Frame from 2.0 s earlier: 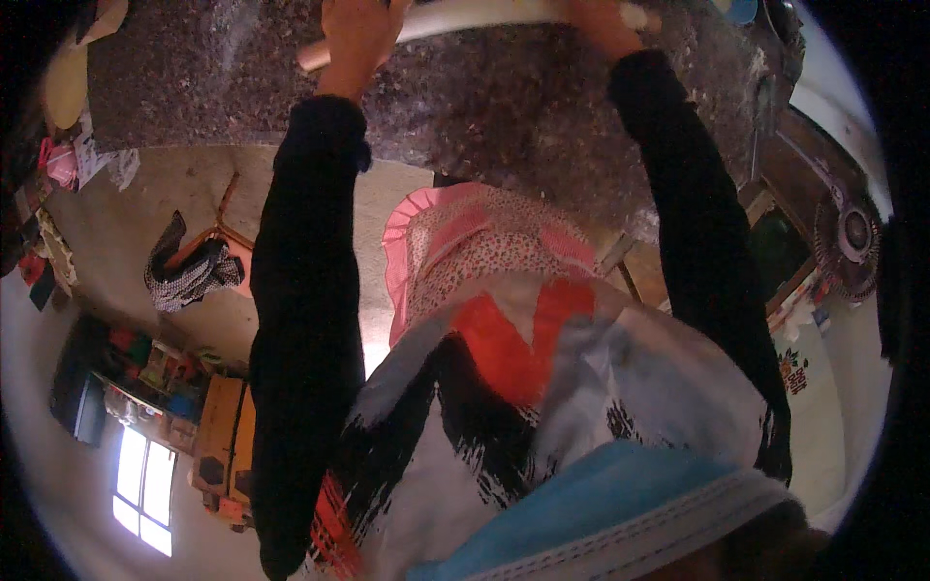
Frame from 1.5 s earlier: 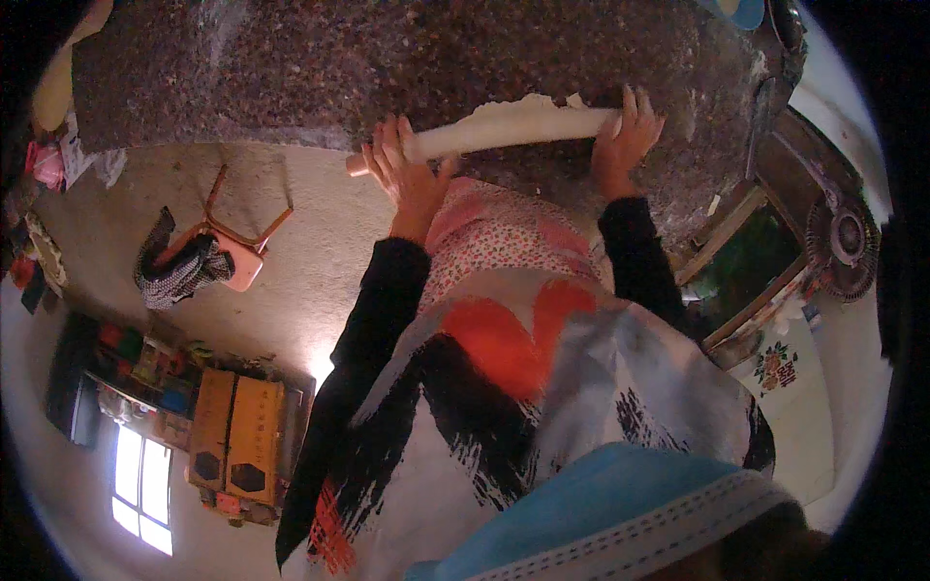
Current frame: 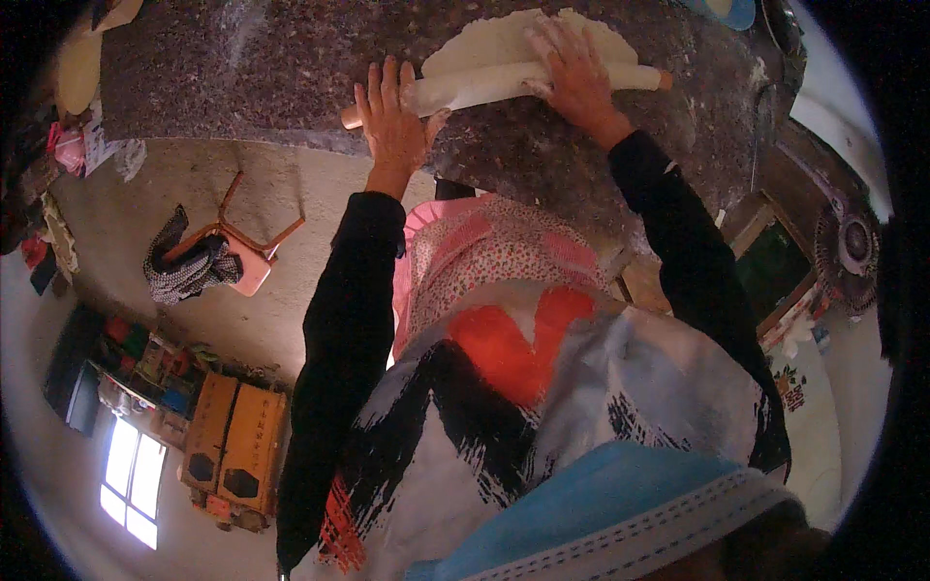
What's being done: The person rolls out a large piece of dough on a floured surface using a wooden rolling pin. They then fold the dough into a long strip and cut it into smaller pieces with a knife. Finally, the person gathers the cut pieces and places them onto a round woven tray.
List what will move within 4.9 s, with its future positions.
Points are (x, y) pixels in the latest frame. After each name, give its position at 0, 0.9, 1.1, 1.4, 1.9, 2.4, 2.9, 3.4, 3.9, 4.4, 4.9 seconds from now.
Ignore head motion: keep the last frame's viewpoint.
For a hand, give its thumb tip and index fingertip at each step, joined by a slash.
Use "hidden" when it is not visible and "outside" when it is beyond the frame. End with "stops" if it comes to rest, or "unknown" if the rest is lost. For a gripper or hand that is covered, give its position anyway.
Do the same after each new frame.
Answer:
thick wooden rolling pin: (506, 81) (510, 123) (509, 124) (509, 124) (509, 124) (510, 137) (503, 114) outside (484, 121) (491, 168) (481, 193)
large sheet of dough: (520, 61) (508, 86) (503, 88) (515, 86) (519, 86) (519, 96) (511, 83) outside (480, 50) (479, 78) (490, 73)
left hand: (443, 103)/(408, 62) (442, 134)/(422, 103) (428, 56)/(411, 26) (444, 64)/(433, 45) (453, 73)/(434, 52) (454, 163)/(440, 130) (397, 128)/(398, 93) (308, 58)/(302, 16) (413, 159)/(404, 125) (412, 185)/(408, 165) (398, 274)/(385, 256)
right hand: (527, 60)/(534, 20) (472, 33)/(482, 27) (467, 37)/(471, 34) (510, 37)/(511, 26) (519, 26)/(534, 33) (575, 154)/(580, 117) (625, 116)/(613, 81) (625, 26)/outside (599, 138)/(608, 108) (592, 176)/(593, 152) (613, 49)/(626, 40)

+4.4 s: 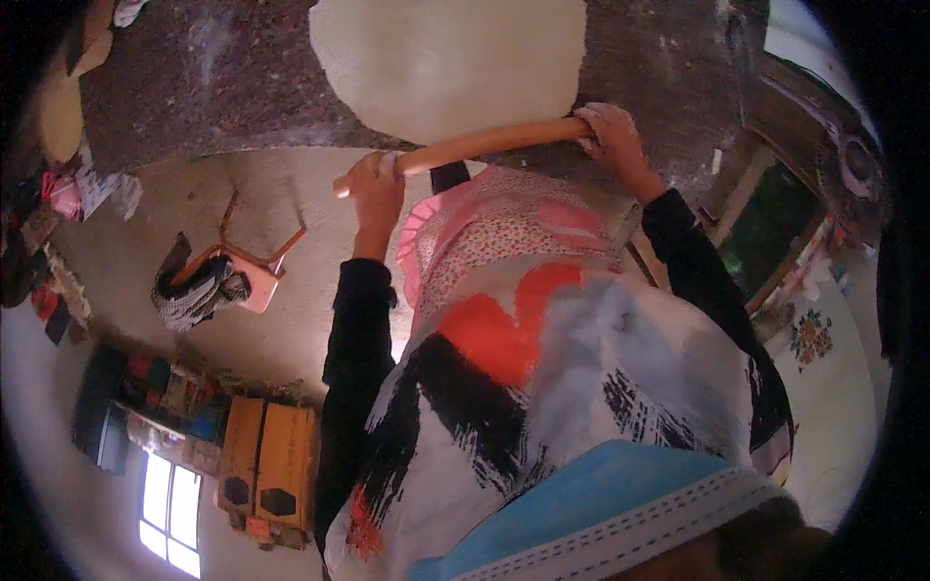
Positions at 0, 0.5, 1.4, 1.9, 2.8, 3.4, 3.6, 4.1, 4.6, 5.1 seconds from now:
thick wooden rolling pin: (477, 142) (471, 169) (440, 71) (510, 48) (521, 75) (554, 60) (549, 88) (552, 92) (547, 95) (551, 57)
large sheet of dough: (450, 55) (462, 52) (466, 50) (462, 50) (461, 33) stops
left hand: (400, 171)/(393, 151) (399, 262)/(383, 245) (403, 178)/(379, 164) (484, 128)/(458, 106) (338, 73)/(324, 79) (543, 27)/outside (542, 33)/(573, 7) (571, 23)/(601, 5) (565, 15)/outside outside
right hand: (581, 136)/(577, 111) (581, 7)/outside (600, 19)/(597, 16) (596, 12)/(594, 15) (528, 40)/(572, 26) (546, 92)/(575, 60) (534, 118)/(560, 94) (555, 153)/(578, 142) (545, 159)/(575, 146) (576, 108)/(598, 93)

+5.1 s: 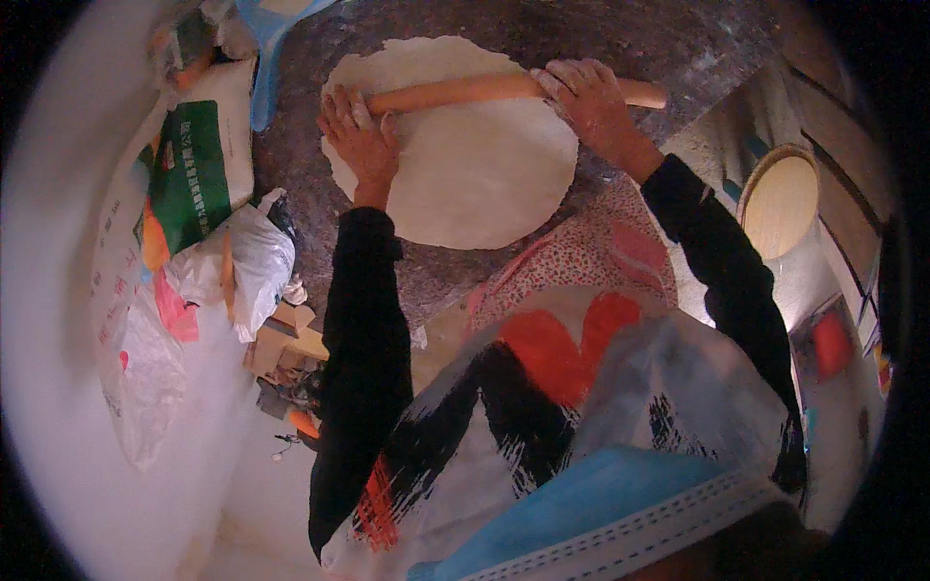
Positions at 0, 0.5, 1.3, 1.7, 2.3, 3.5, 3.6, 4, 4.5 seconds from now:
thick wooden rolling pin: (497, 87) (489, 72) (459, 12) (582, 109) (623, 79) outside outside outside outside
left hand: (388, 100)/(365, 80) (377, 84)/(356, 67) (353, 61)/(333, 42) (533, 81)/(514, 43) (534, 6)/outside (413, 214)/(397, 211) (414, 210)/(394, 211) (437, 193)/(431, 194) (403, 192)/(412, 191)
right hand: (561, 91)/(548, 64) (569, 68)/(566, 40) (562, 4)/outside (669, 156)/(680, 140) (691, 113)/(707, 97) (628, 20)/outside (629, 17)/outside (658, 126)/(650, 106) (695, 108)/(688, 93)

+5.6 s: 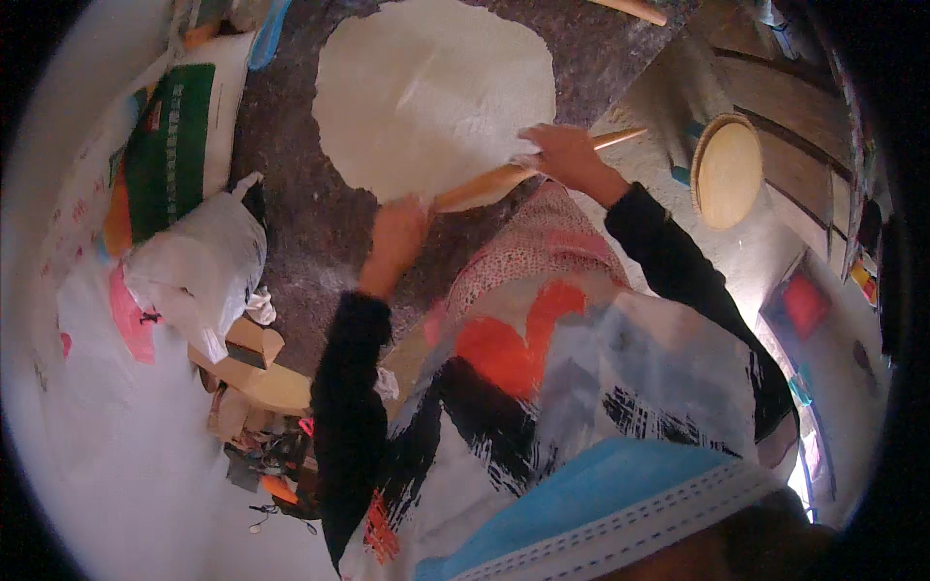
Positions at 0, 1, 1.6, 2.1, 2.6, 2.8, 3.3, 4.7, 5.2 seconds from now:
thin tapered wooden rolling pin: (501, 177) (512, 121) (517, 89) (481, 123) (522, 120) (489, 131) (522, 120) (565, 89) (573, 82)
left hand: (421, 212)/(417, 206) (460, 107)/(435, 63) (510, 56)/(513, 15) (490, 99)/(507, 57) (537, 93)/(550, 56) (516, 111)/(528, 70) (545, 101)/(563, 64) (584, 61)/(596, 25) (582, 66)/(595, 29)
right hand: (523, 157)/(521, 129) (590, 120)/(594, 114) (595, 148)/(604, 141) (525, 206)/(538, 191) (543, 206)/(554, 200) (538, 217)/(548, 214) (561, 214)/(572, 213) (615, 178)/(627, 170) (617, 174)/(627, 164)

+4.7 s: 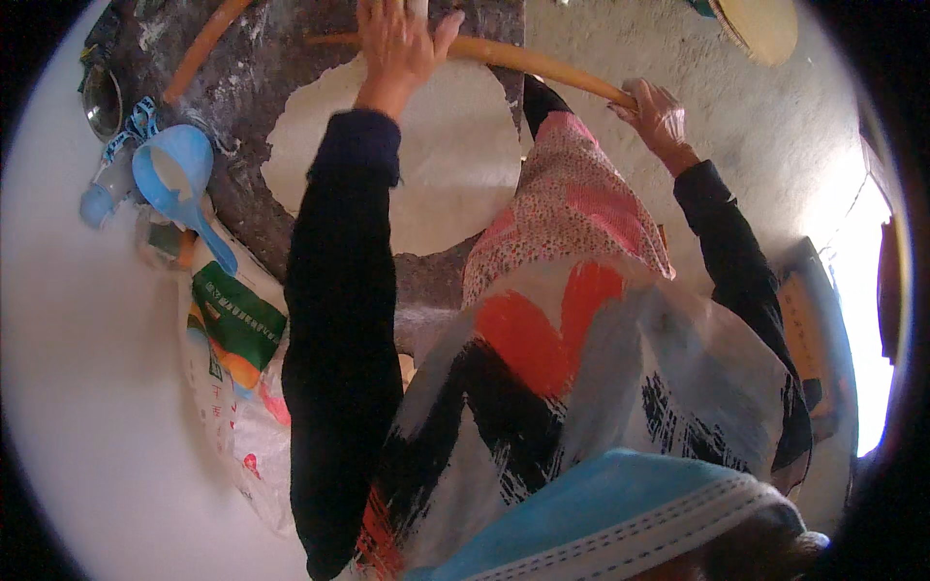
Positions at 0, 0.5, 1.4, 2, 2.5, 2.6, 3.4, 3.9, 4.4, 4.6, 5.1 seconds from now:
thin tapered wooden rolling pin: (482, 51) (480, 42) (447, 18) (423, 24) (410, 56) (423, 82) (399, 19) (380, 71) (338, 33) (372, 83) (365, 90)
left hand: (459, 23)/outside (464, 28)/outside outside (368, 51)/(325, 28) (373, 86)/(313, 82) (397, 107)/(336, 99) (356, 14)/(294, 5) (312, 83)/(265, 83) (283, 70)/(234, 74) (338, 112)/(287, 108) (337, 133)/(287, 126)
right hand: (614, 109)/(624, 89) (615, 101)/(619, 82) (600, 20)/(602, 12) outside outside outside outside outside outside (491, 18)/outside (466, 43)/(444, 17)

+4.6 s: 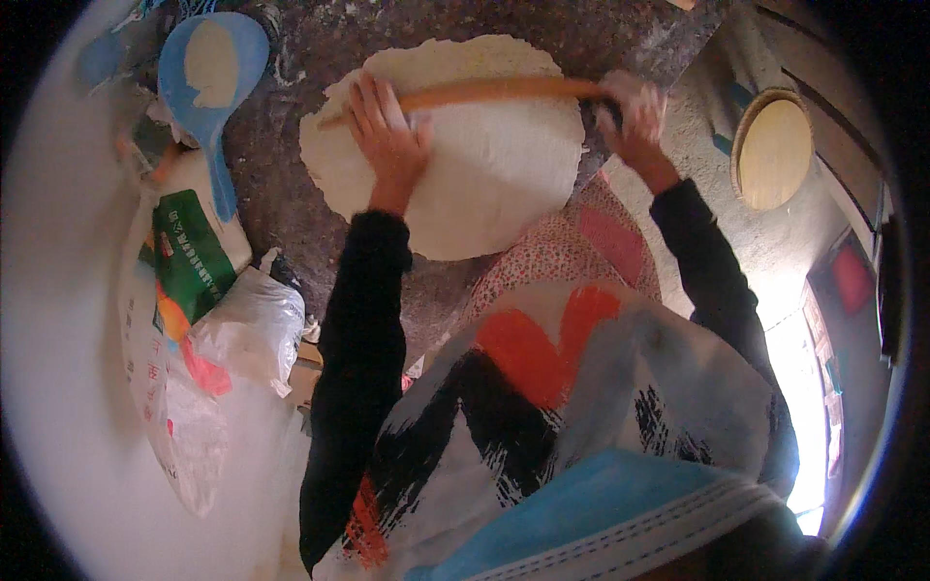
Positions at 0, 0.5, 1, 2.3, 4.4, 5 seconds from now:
thin tapered wooden rolling pin: (477, 90) (459, 89) (459, 39) (446, 22) (379, 71) (293, 89)
left hand: (428, 96)/(381, 64) (405, 113)/(363, 80) (391, 81)/(346, 46) (370, 75)/(331, 50) (340, 146)/(291, 151) (279, 124)/(255, 125)
right hand: (597, 95)/(605, 67) (562, 100)/(563, 72) (558, 66)/(551, 40) (537, 14)/outside (431, 35)/(416, 23) (359, 4)/outside

